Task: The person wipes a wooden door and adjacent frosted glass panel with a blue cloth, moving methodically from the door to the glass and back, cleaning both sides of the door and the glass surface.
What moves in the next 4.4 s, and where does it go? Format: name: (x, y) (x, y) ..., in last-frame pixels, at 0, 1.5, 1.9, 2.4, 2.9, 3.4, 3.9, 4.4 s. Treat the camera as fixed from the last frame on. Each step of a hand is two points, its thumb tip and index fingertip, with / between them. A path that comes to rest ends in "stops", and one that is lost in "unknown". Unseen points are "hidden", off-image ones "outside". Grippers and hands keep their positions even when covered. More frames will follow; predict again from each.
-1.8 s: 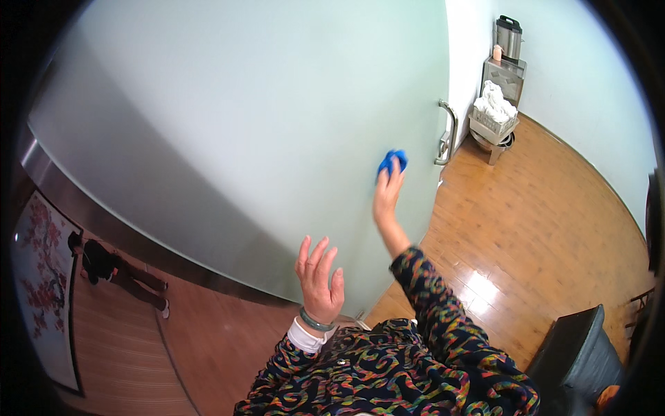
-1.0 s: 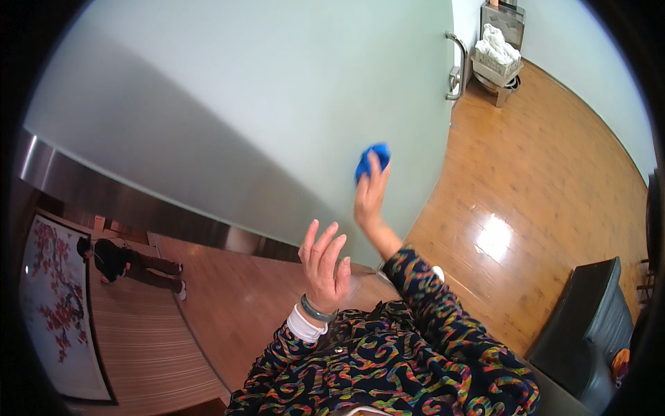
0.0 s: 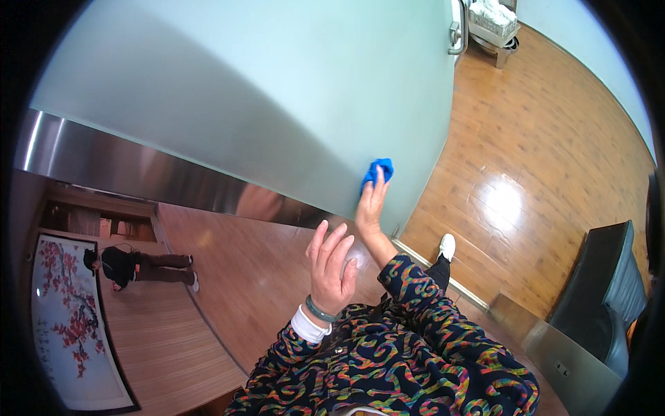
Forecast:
blue cloth: (378, 173) (370, 137) (380, 167) (389, 141) (388, 118) (357, 92) (375, 125) (360, 187)
left hand: (351, 259)/(350, 236) (357, 248)/(356, 225) (351, 249)/(350, 226) (357, 247)/(356, 224) (358, 247)/(356, 224) (363, 245)/(363, 223) (374, 253)/(376, 235) (322, 260)/(319, 243)
right hand: (366, 186)/(375, 170) (361, 150)/(373, 133) (375, 162)/(383, 154) (383, 136)/(389, 128) (378, 119)/(386, 111) (346, 100)/(357, 85) (369, 128)/(377, 119) (346, 204)/(347, 185)

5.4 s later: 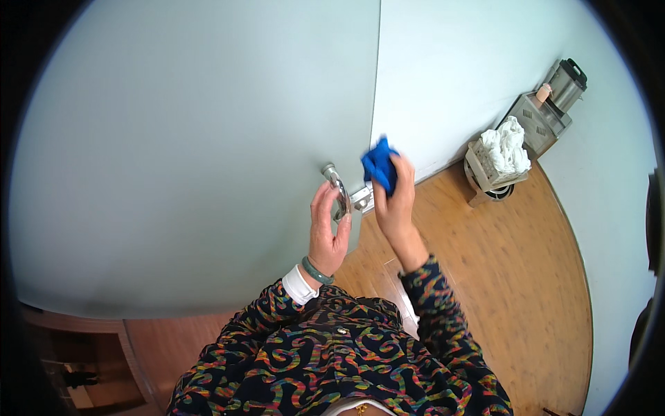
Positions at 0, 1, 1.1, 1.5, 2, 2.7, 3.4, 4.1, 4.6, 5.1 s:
blue cloth: (380, 165) (368, 150) (369, 168) (377, 113) (419, 120) (368, 139) (341, 125) (359, 114) (317, 150) (323, 138)
left hand: (346, 217)/(336, 190) (351, 205)/(336, 184) (349, 204)/(337, 184) (352, 205)/(342, 185) (339, 212)/(330, 193) (341, 216)/(326, 192) (335, 213)/(322, 189) (331, 213)/(318, 191) (316, 212)/(302, 193) (314, 215)/(300, 197)
right hand: (375, 181)/(388, 160) (368, 163)/(363, 151) (368, 179)/(362, 169) (369, 134)/(368, 118) (405, 135)/(409, 119) (368, 151)/(362, 140) (332, 140)/(323, 132) (337, 127)/(322, 117) (301, 174)/(287, 164) (309, 167)/(298, 153)

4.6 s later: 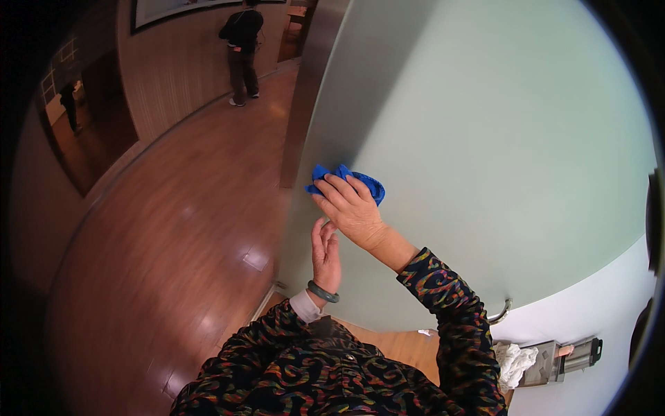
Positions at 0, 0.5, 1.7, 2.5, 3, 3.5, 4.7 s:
blue cloth: (346, 182) (353, 171) (370, 264) (361, 237) (434, 191) (417, 220) (413, 256)
left hand: (333, 238)/(322, 218) (331, 240)/(320, 221) (356, 261)/(347, 246) (364, 237)/(367, 225) (426, 207)/(430, 178) (403, 228)/(419, 207) (410, 265)/(414, 247)
right hand: (328, 202)/(316, 190) (335, 196)/(327, 181) (373, 259)/(374, 245) (378, 268)/(386, 244) (398, 306)/(399, 300) (381, 316)/(379, 312) (456, 275)/(456, 265)

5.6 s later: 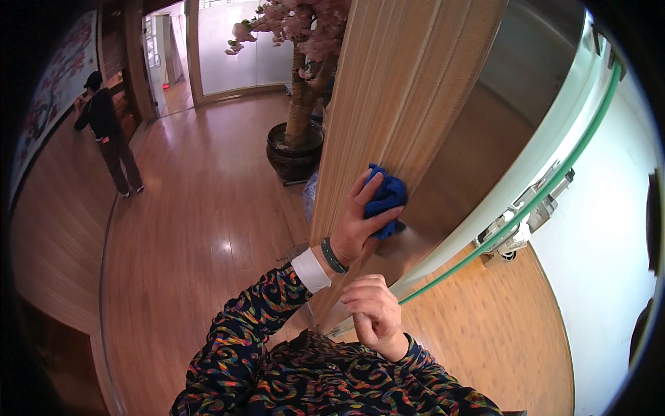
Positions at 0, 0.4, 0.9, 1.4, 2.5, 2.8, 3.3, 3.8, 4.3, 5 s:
blue cloth: (386, 200) (386, 195) (405, 205) (487, 237) (441, 265) (418, 309) (407, 267) (401, 270) (380, 240) (367, 248)
left hand: (382, 221)/(400, 207) (397, 216)/(406, 186) (409, 229)/(421, 206) (475, 274)/(492, 249) (433, 285)/(444, 273) (411, 332)/(423, 331) (403, 286)/(412, 278) (399, 289)/(409, 280) (379, 255)/(384, 235) (374, 262)/(373, 241)
right hand: (350, 307)/(348, 305) (342, 334)/(340, 333) (349, 342)/(345, 339) (364, 358)/(363, 352) (401, 346)/(403, 341) (405, 355)/(406, 354) (394, 353)/(392, 350) (381, 358)/(377, 354) (381, 353)/(380, 347) (370, 344)/(370, 337)

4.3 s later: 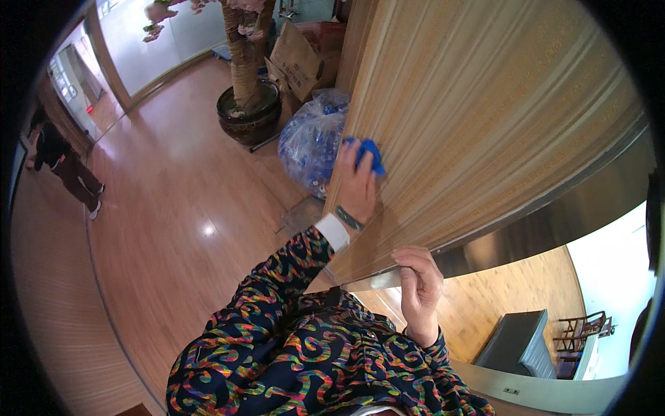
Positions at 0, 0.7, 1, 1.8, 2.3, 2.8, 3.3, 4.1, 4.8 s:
blue cloth: (365, 156) (353, 168) (356, 161) (356, 190) (359, 200) (375, 216) (357, 179) (326, 186) (388, 219)
left hand: (368, 171)/(367, 150) (364, 181)/(357, 160) (362, 177)/(356, 157) (360, 189)/(348, 173) (364, 206)/(355, 192) (376, 225)/(374, 210) (358, 189)/(352, 176) (325, 184)/(316, 175) (389, 222)/(385, 214)
right hand: (400, 268)/(398, 261) (386, 262)/(383, 253) (386, 262)/(381, 253) (380, 260)/(374, 251) (379, 260)/(375, 251) (373, 260)/(372, 249) (373, 265)/(368, 255) (348, 269)/(344, 258) (374, 255)/(373, 244)

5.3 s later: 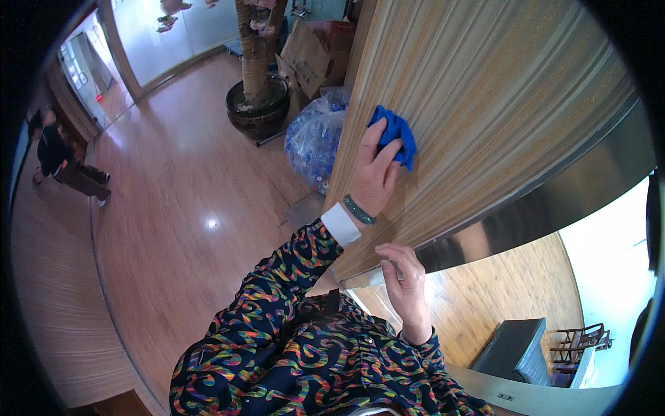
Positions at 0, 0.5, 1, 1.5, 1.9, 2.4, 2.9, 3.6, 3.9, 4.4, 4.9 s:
blue cloth: (393, 136) (380, 136) (363, 169) (422, 140) (430, 139) (435, 173) (438, 203) (429, 239) (460, 177) (381, 219) (394, 242)
left hand: (398, 171)/(399, 148) (396, 160)/(390, 140) (362, 164)/(365, 174) (426, 170)/(430, 147) (442, 174)/(442, 144) (451, 206)/(457, 178) (444, 218)/(460, 212) (420, 256)/(431, 256) (445, 197)/(463, 188) (380, 229)/(385, 213) (379, 245)/(393, 229)
right hand: (383, 263)/(380, 253) (380, 262)/(378, 250) (378, 261)/(376, 249) (385, 261)/(384, 250) (388, 259)/(387, 249) (410, 256)/(411, 250) (433, 262)/(433, 257) (447, 275)/(447, 272) (438, 281)/(431, 278) (392, 270)/(397, 250) (380, 252)/(400, 232)

